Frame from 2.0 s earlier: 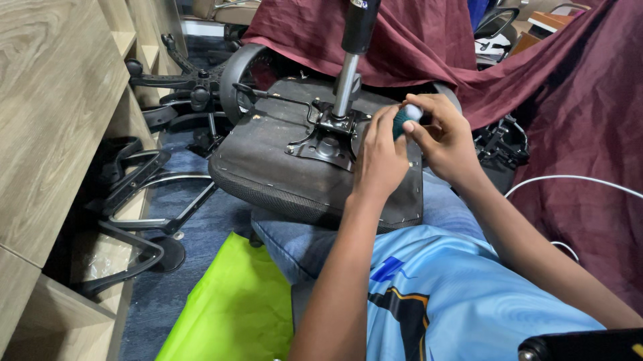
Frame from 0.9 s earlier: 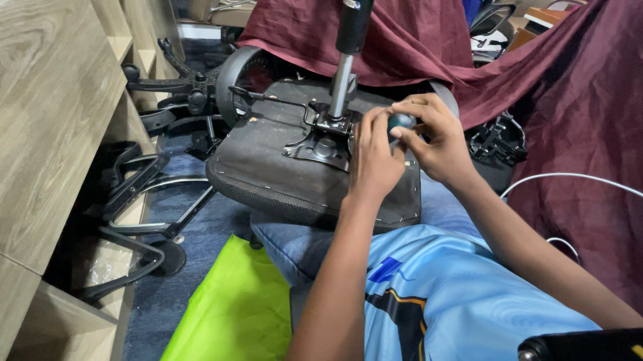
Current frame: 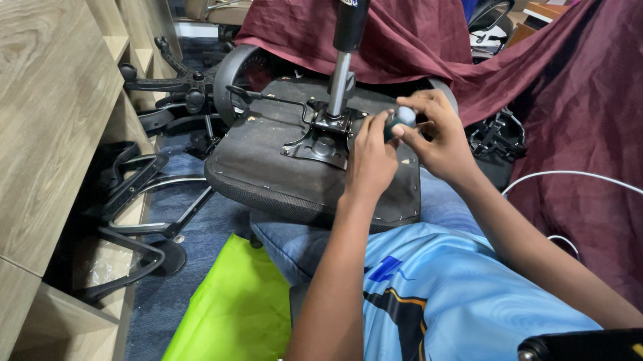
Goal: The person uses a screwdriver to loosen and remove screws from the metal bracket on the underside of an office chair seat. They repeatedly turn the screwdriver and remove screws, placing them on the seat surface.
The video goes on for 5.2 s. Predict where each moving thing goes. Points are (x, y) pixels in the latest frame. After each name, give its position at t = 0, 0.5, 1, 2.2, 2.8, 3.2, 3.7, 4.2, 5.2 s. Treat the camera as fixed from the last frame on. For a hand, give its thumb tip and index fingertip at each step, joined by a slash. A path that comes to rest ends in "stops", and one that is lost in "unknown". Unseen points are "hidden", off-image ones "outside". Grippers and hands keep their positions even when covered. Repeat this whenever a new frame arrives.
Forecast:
teal-handled screwdriver: (397, 123) (381, 130) (382, 132) (365, 121) (371, 125) (375, 128) (379, 128) stops
left hand: (394, 140)/(389, 113) (386, 135)/(364, 114) (356, 167)/(356, 162) (355, 165)/(346, 161) (349, 170)/(352, 163) stops
right hand: (397, 132)/(399, 102) (381, 144)/(379, 117) (400, 112)/(405, 91) (375, 98)/(371, 75) (382, 107)/(384, 84) (388, 105)/(386, 83) (388, 113)/(395, 93) (395, 104)/(394, 80) (399, 103)/(398, 83)

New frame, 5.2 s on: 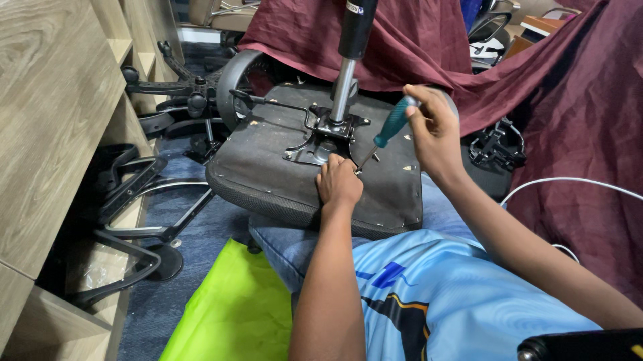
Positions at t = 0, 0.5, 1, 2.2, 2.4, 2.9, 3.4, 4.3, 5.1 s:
teal-handled screwdriver: (388, 131) (388, 133) (388, 131) (397, 118) stops
left hand: (351, 174)/(355, 168) (359, 175)/(358, 168) (358, 175)/(357, 164) (402, 135)/(387, 97) (404, 138)/(386, 98) (393, 132)/(377, 110) (393, 139)/(388, 112) (393, 131)/(382, 99) (396, 129)/(384, 99)
right hand: (406, 107)/(405, 87) (396, 112)/(403, 97) (404, 109)/(402, 89) (411, 111)/(409, 87) (403, 112)/(404, 85) (390, 119)/(395, 97) (387, 123)/(394, 96) (394, 123)/(399, 89) (391, 126)/(394, 94)

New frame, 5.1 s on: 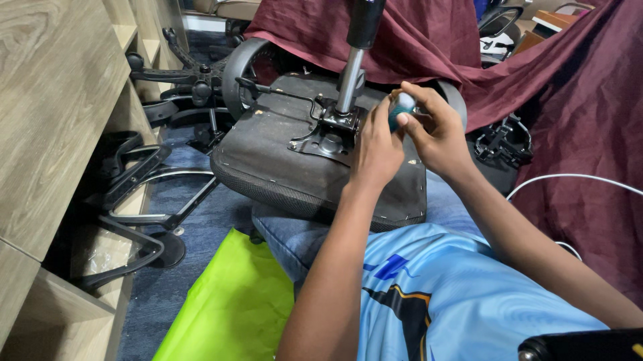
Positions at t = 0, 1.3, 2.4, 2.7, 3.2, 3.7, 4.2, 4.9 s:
left hand: (402, 123)/(391, 91) (404, 137)/(397, 101) (399, 131)/(391, 97) (396, 129)/(381, 108) (403, 133)/(385, 94) (406, 134)/(392, 93) (400, 133)/(394, 99) (398, 133)/(380, 95)
right hand: (398, 119)/(402, 86) (398, 117)/(406, 90) (400, 120)/(406, 86) (388, 126)/(391, 98) (396, 112)/(397, 87) (407, 103)/(404, 82) (404, 108)/(406, 85) (398, 119)/(392, 97)

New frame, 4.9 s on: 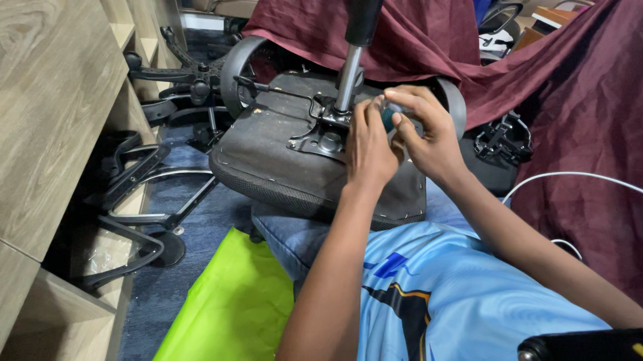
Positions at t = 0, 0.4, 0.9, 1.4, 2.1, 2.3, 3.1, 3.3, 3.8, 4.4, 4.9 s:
teal-handled screwdriver: (389, 116) (402, 114) (395, 117) (398, 115) (402, 110) (406, 109) (383, 117) (385, 118) (407, 116) (402, 113) (401, 112)
left hand: (396, 134)/(378, 96) (396, 133)/(395, 99) (400, 133)/(389, 102) (398, 130)/(387, 100) (404, 129)/(391, 90) (405, 124)/(398, 88) (391, 125)/(370, 110) (392, 130)/(374, 107) (404, 141)/(397, 100) (399, 131)/(387, 91) (401, 126)/(394, 89)
right hand: (395, 120)/(389, 98) (413, 103)/(406, 85) (400, 115)/(402, 94) (397, 111)/(401, 92) (399, 117)/(402, 88) (405, 108)/(410, 81) (391, 135)/(387, 100) (389, 125)/(389, 98) (400, 115)/(408, 94) (401, 118)/(407, 87) (402, 123)/(401, 93)

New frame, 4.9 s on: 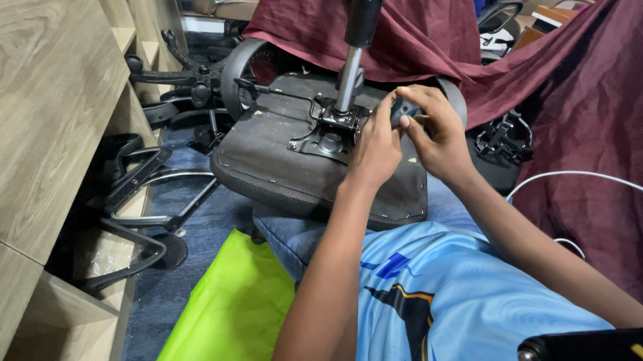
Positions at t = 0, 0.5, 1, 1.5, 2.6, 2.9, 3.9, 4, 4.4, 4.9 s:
left hand: (402, 126)/(394, 88) (405, 134)/(399, 95) (399, 129)/(398, 96) (408, 134)/(397, 97) (406, 122)/(390, 105) (409, 120)/(395, 93) (403, 124)/(391, 103) (406, 121)/(392, 96) (405, 122)/(393, 101) (408, 128)/(397, 95)
right hand: (402, 122)/(401, 92) (401, 122)/(405, 96) (401, 118)/(406, 93) (406, 112)/(406, 88) (404, 115)/(404, 95) (410, 114)/(403, 90) (404, 117)/(404, 96) (406, 119)/(402, 94) (401, 119)/(404, 94) (409, 111)/(406, 88)

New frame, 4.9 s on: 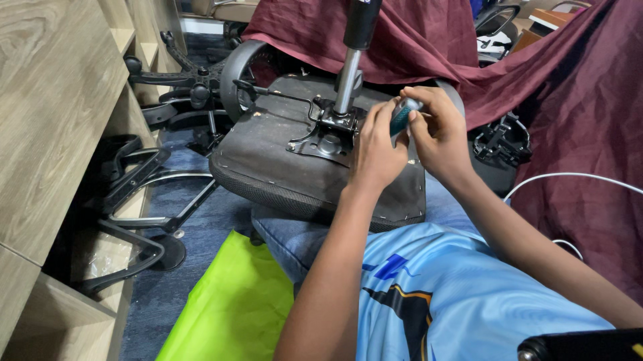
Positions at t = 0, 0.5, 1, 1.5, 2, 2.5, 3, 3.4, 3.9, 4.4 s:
left hand: (407, 130)/(397, 97) (403, 138)/(400, 106) (403, 133)/(389, 116) (397, 131)/(382, 94) (402, 133)/(392, 103) (406, 133)/(393, 99) (404, 135)/(392, 105) (402, 132)/(393, 104) (402, 145)/(398, 108) (402, 133)/(398, 101)
right hand: (409, 113)/(405, 90) (404, 121)/(408, 98) (395, 127)/(399, 97) (397, 128)/(401, 102) (399, 122)/(401, 96) (407, 115)/(401, 92) (405, 115)/(403, 91) (407, 116)/(404, 93) (397, 125)/(406, 92) (402, 120)/(407, 90)

